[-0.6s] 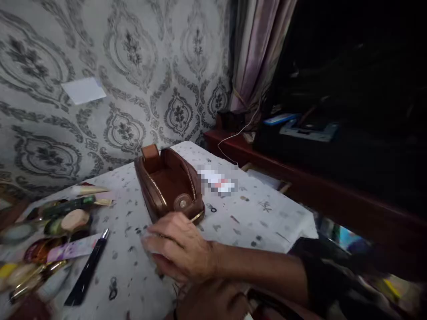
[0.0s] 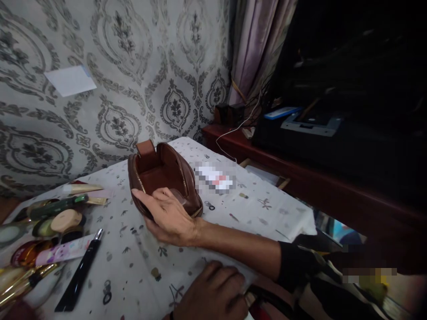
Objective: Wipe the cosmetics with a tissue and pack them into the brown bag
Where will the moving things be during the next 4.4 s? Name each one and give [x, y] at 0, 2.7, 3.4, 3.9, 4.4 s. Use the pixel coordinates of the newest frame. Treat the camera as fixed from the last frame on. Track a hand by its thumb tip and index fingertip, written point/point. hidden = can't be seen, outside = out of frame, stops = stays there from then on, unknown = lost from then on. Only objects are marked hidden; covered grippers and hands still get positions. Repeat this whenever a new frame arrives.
right hand: [147, 216]/[133, 188] [231, 164]/[224, 161] [229, 169]/[228, 166] [211, 187]/[211, 191] [202, 212]/[208, 206]

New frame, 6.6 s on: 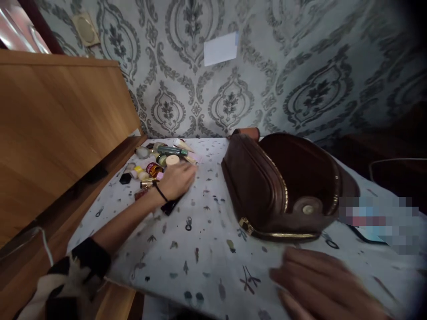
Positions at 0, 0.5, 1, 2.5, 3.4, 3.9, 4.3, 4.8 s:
left hand: [194, 173]/[195, 173] [187, 163]/[186, 153] unknown

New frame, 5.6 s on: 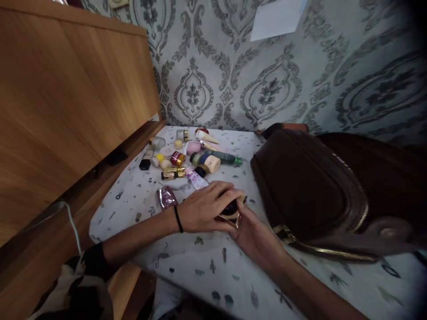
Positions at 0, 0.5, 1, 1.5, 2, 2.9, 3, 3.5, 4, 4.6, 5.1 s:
square gold compact with glitter lid: [232, 210] [236, 199] [240, 201] [240, 201] [241, 201] [243, 200] [243, 200] [243, 202] [240, 203] [237, 206] [243, 200]
white tissue: [173, 183] [177, 180] [171, 169] [159, 208] [174, 177] [200, 194] [195, 181] [207, 176] [260, 205] [223, 182] [232, 190]
dark red bottle with white cap: [166, 198] [166, 198] [166, 198] [168, 200] [162, 195] [152, 187] stops
black cosmetic tube with silver tip: [202, 197] [202, 197] [202, 197] [202, 197] [202, 197] [212, 196] [212, 188] [245, 190] stops
left hand: [238, 221]/[247, 196] [176, 184]/[177, 184] [170, 167]/[165, 169] [167, 220]/[174, 197] [181, 181]/[174, 174] [203, 199]/[203, 193] [200, 188]/[201, 180] [217, 177]/[214, 175] [275, 207]/[272, 202] [233, 173]/[236, 171] [242, 185]/[243, 177]
right hand: [235, 196]/[225, 190] [251, 192]/[229, 191] [255, 190]/[233, 196] [255, 191]/[233, 196] [254, 191]/[230, 195] [256, 191]/[238, 196] [256, 191]/[238, 197] [258, 192]/[238, 198] [249, 196]/[236, 200] [253, 197]/[229, 193] [253, 191]/[233, 192]

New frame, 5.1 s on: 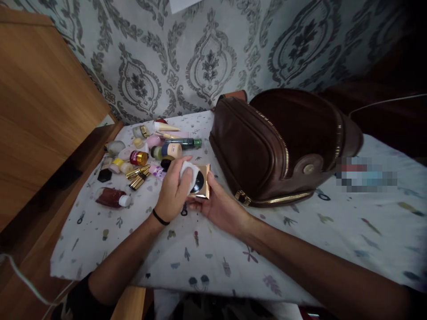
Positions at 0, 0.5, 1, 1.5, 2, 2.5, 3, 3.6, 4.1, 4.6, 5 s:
square gold compact with glitter lid: [197, 181] [200, 177] [195, 181] [187, 189] [192, 181] [191, 196] [198, 176] [204, 177] [193, 188] [193, 184] [199, 173]
white tissue: [189, 174] [197, 183] [176, 169] [181, 172] [208, 200] [188, 173] [186, 169] [201, 182] [184, 168] [184, 167] [182, 170]
left hand: [189, 167]/[193, 158] [208, 185]/[198, 156] [174, 159]/[176, 161] [186, 168]/[183, 174] [208, 202]/[217, 200] [187, 172]/[191, 175] [185, 168]/[191, 162] [203, 188]/[211, 170] [181, 166]/[189, 177] [183, 169]/[190, 170] [193, 175]/[192, 163]
right hand: [205, 170]/[187, 177] [207, 168]/[187, 169] [205, 171]/[184, 180] [196, 178]/[179, 184] [200, 175]/[192, 186] [196, 182]/[182, 180] [208, 166]/[188, 175] [209, 167]/[197, 169] [189, 202]/[187, 193] [190, 191]/[187, 180] [206, 170]/[196, 174]

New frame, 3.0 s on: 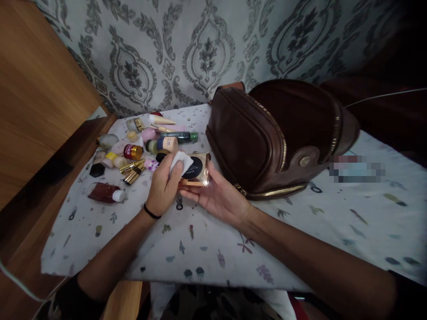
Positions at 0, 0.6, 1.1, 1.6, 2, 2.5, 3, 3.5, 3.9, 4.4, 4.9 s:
square gold compact with glitter lid: [194, 170] [200, 170] [189, 182] [189, 178] [195, 166] [186, 185] [191, 171] [192, 170] [187, 173] [190, 172] [185, 177]
white tissue: [181, 162] [197, 175] [179, 161] [179, 160] [177, 164] [176, 168] [175, 159] [172, 164] [167, 163] [175, 166] [169, 167]
left hand: [181, 161]/[186, 155] [199, 181]/[207, 162] [176, 159]/[185, 171] [178, 162]/[185, 164] [189, 168]/[188, 156] [182, 165]/[191, 168] [179, 164]/[183, 145] [187, 170]/[185, 158] [177, 164]/[180, 151] [190, 174]/[188, 154] [179, 163]/[183, 156]
right hand: [205, 159]/[184, 169] [206, 160]/[193, 162] [185, 196]/[182, 187] [185, 184]/[183, 174] [202, 162]/[192, 167] [188, 181]/[188, 180] [193, 174]/[194, 170] [199, 167]/[197, 168] [192, 176]/[193, 169] [196, 174]/[199, 171] [188, 179]/[193, 180]

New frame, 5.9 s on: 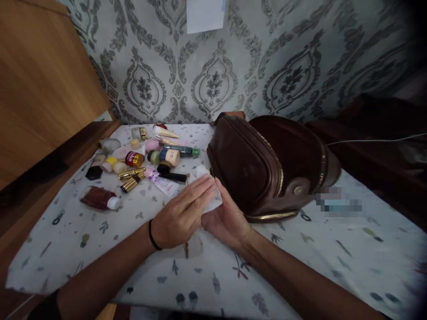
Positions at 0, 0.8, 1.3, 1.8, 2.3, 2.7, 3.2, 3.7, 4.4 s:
square gold compact with glitter lid: [209, 185] [200, 184] [203, 180] [209, 181] [200, 192] [200, 203] [207, 200] [207, 196] [207, 191]
white tissue: [206, 189] [187, 183] [204, 192] [195, 189] [184, 189] [196, 189] [201, 191] [213, 192] [182, 181]
left hand: [199, 207]/[224, 186] [186, 181]/[191, 173] [206, 206]/[219, 199] [189, 188]/[200, 173] [181, 179]/[189, 176] [191, 185]/[206, 177] [214, 211]/[217, 187] [213, 220]/[223, 228] [182, 184]/[179, 199]
right hand: [213, 177]/[197, 183] [213, 176]/[197, 175] [213, 173]/[200, 173] [219, 173]/[200, 178] [213, 177]/[193, 186] [206, 184]/[189, 192] [214, 176]/[191, 188] unknown

